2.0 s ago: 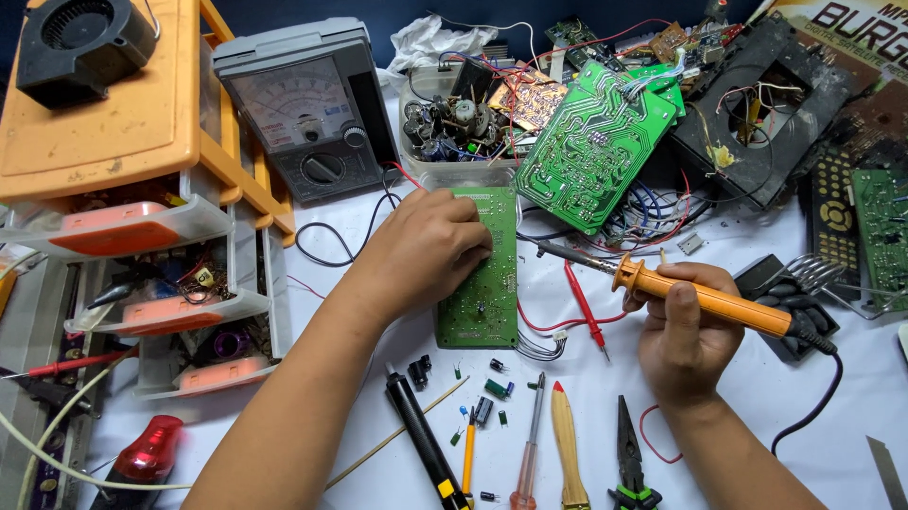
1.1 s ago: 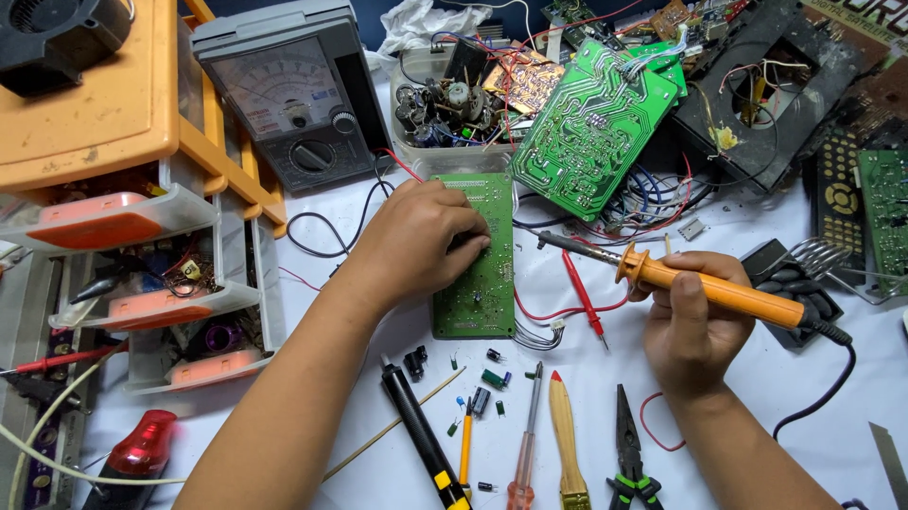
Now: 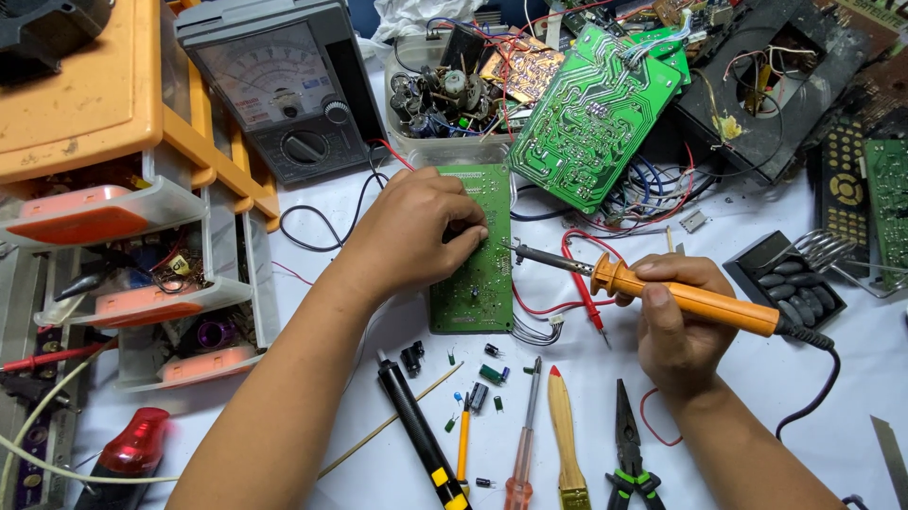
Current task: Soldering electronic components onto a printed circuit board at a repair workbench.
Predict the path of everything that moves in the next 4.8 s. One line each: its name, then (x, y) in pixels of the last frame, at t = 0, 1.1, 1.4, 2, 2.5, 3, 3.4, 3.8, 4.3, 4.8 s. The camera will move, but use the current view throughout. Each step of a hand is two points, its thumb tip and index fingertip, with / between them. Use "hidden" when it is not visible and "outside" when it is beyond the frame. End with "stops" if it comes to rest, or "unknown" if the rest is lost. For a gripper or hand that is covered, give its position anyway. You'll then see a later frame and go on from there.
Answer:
orange-handled soldering iron: (655, 290) (636, 301) stops
right hand: (654, 285)/(648, 274) (630, 300)/(622, 286) stops

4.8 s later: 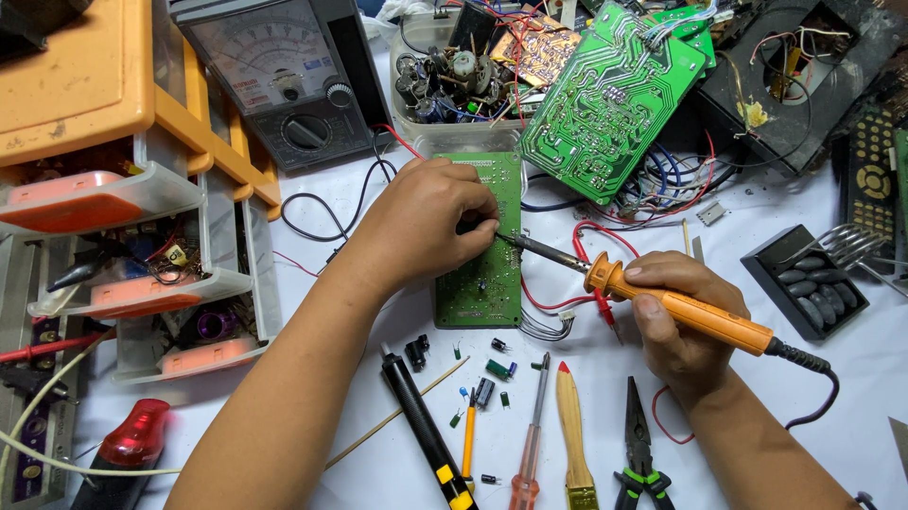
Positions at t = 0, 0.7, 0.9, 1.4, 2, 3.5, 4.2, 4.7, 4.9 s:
left hand: (490, 222)/(487, 225) (490, 223)/(487, 224) (491, 223)/(487, 225) (490, 223)/(488, 224) (491, 223)/(487, 224) (472, 209)/(489, 201) (467, 193)/(474, 178) (454, 198)/(482, 191) (459, 209)/(496, 210)

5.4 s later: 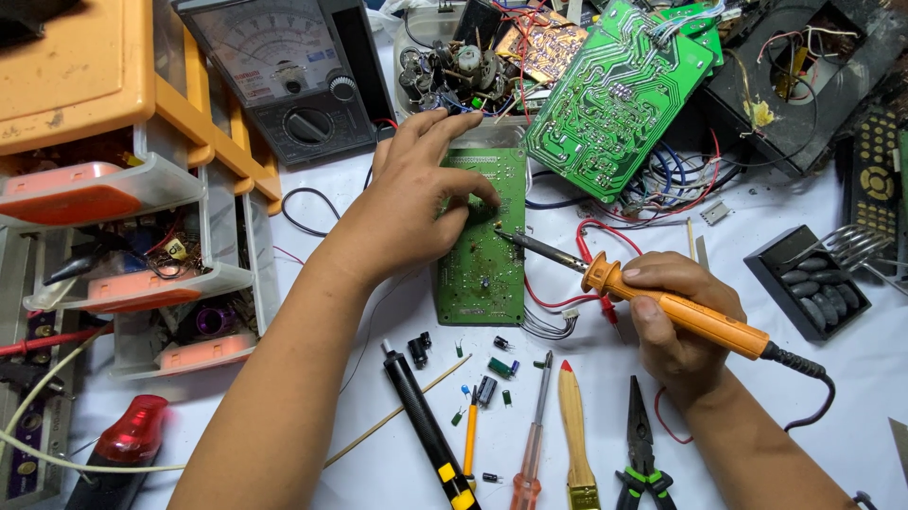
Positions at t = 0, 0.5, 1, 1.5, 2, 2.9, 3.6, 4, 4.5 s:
orange-handled soldering iron: (648, 299) (649, 300) (651, 299) (646, 298) (647, 298) (657, 299) (657, 297) (657, 298) (667, 295)
left hand: (453, 208)/(496, 209) (454, 205)/(488, 205) (460, 218)/(504, 223) (457, 223)/(504, 225) (458, 220)/(504, 226) (458, 220)/(504, 226) (479, 228)/(502, 227) stops
right hand: (642, 296)/(632, 278) (646, 297)/(634, 280) (645, 297)/(635, 280) (641, 296)/(634, 280) (643, 295)/(635, 280) (654, 296)/(642, 279) (651, 292)/(643, 275) (652, 293)/(645, 276) (665, 290)/(655, 275)

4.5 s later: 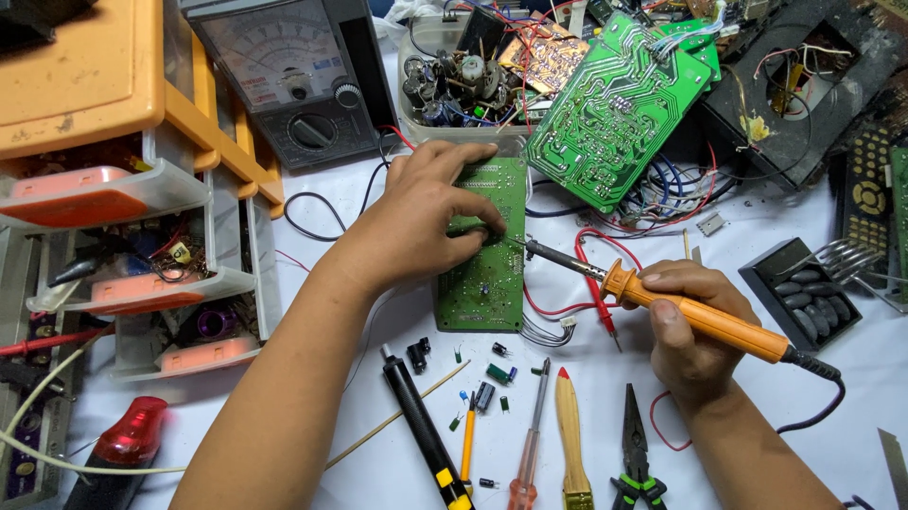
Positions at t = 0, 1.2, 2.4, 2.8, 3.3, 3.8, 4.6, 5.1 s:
orange-handled soldering iron: (664, 305) (657, 304) (681, 299) (686, 297) (687, 287) (694, 291) (683, 287) (665, 291)
thin silver solder wire: (370, 324) (370, 324) (370, 324) (370, 324) (370, 324) (404, 247) (473, 234) (475, 236)
left hand: (478, 236)/(504, 236) (479, 236)/(504, 236) (479, 234)/(502, 231) (481, 208)/(484, 194) (443, 153)/(443, 138) (396, 291)/(396, 273) (452, 240)/(456, 232) (458, 246)/(454, 240)
right hand: (662, 299)/(653, 285) (651, 299)/(644, 285) (680, 296)/(672, 281) (687, 294)/(676, 278) (693, 288)/(680, 273) (686, 288)/(676, 282) (677, 279)/(668, 272) (668, 284)/(657, 276)

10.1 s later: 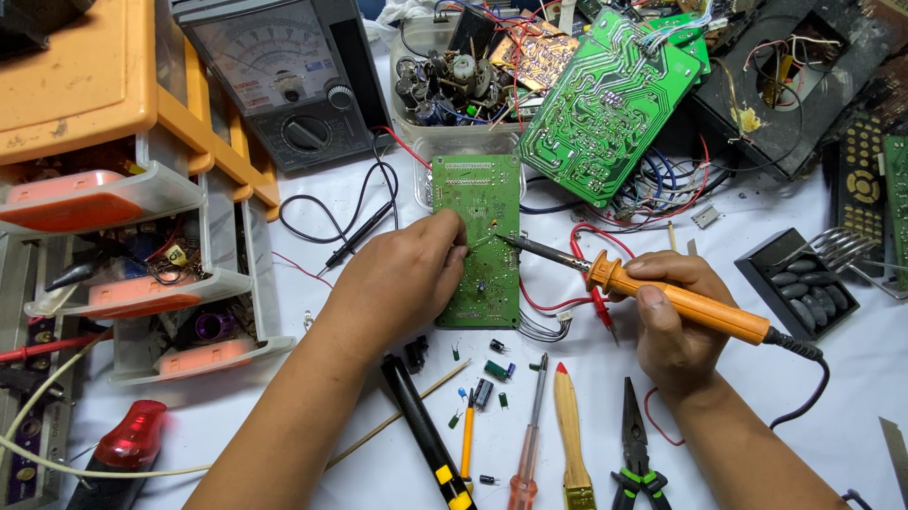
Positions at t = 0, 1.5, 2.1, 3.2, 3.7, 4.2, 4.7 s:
orange-handled soldering iron: (650, 293) (669, 285) (687, 278) (692, 281) (661, 293) (651, 300) (646, 304)
thin silver solder wire: (475, 244) (433, 207) hidden hidden hidden hidden hidden
left hand: (457, 248)/(454, 245) (421, 219)/(427, 206) (484, 223)/(489, 217) stops
right hand: (654, 289)/(645, 278) (672, 276)/(660, 270) (685, 269)/(672, 259) (691, 276)/(684, 271) (667, 288)/(658, 279) (656, 297)/(647, 282) (646, 298)/(639, 286)

